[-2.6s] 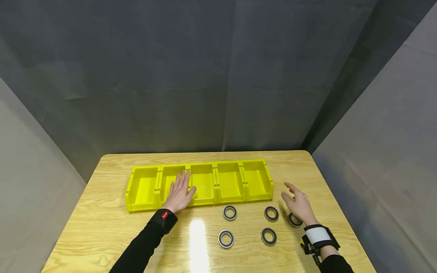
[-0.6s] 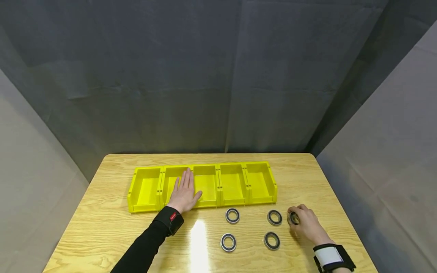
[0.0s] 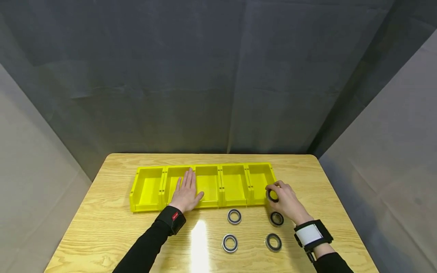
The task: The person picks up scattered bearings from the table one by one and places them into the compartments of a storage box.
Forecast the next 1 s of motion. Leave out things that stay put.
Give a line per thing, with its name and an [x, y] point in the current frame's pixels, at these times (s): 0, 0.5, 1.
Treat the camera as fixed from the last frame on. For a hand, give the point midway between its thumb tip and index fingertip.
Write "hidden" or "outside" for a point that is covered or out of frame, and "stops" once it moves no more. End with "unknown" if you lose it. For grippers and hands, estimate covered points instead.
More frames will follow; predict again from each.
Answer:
black and silver ring bearing: [273, 195] [261, 181] [261, 178]
right hand: [268, 194] [257, 181] [258, 178]

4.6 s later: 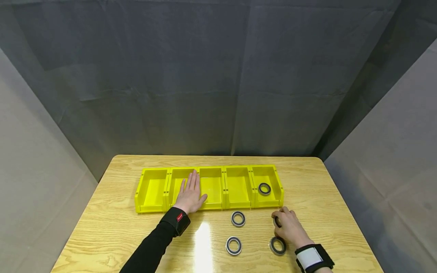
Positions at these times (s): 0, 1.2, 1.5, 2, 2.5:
black and silver ring bearing: [279, 221] [259, 204] [251, 197] [244, 186] [239, 186]
right hand: [275, 222] [255, 204] [248, 197] [241, 186] [235, 186]

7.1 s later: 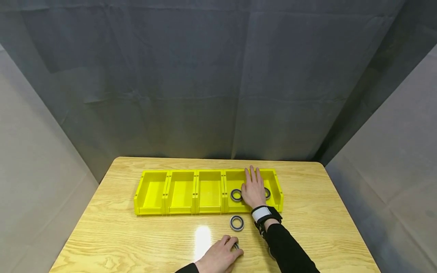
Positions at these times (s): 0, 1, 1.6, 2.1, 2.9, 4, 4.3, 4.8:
black and silver ring bearing: [232, 246] [228, 243] [212, 221] [201, 213] [185, 205] [178, 205] stops
left hand: [241, 257] [235, 252] [219, 225] [209, 217] [193, 207] [187, 206] stops

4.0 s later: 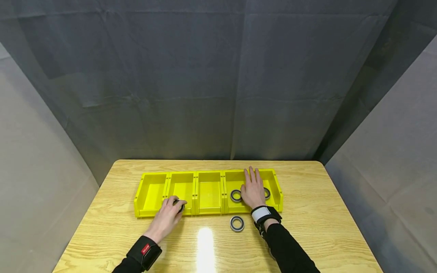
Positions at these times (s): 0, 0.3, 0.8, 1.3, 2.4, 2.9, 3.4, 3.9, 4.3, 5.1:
black and silver ring bearing: [178, 206] [178, 207] [179, 206] [181, 205] [184, 202] [183, 201] [182, 200] [181, 199] [182, 198] [186, 201]
left hand: [187, 207] [187, 208] [187, 207] [189, 205] [191, 202] [191, 201] [189, 200] [189, 199] [190, 197] [186, 202]

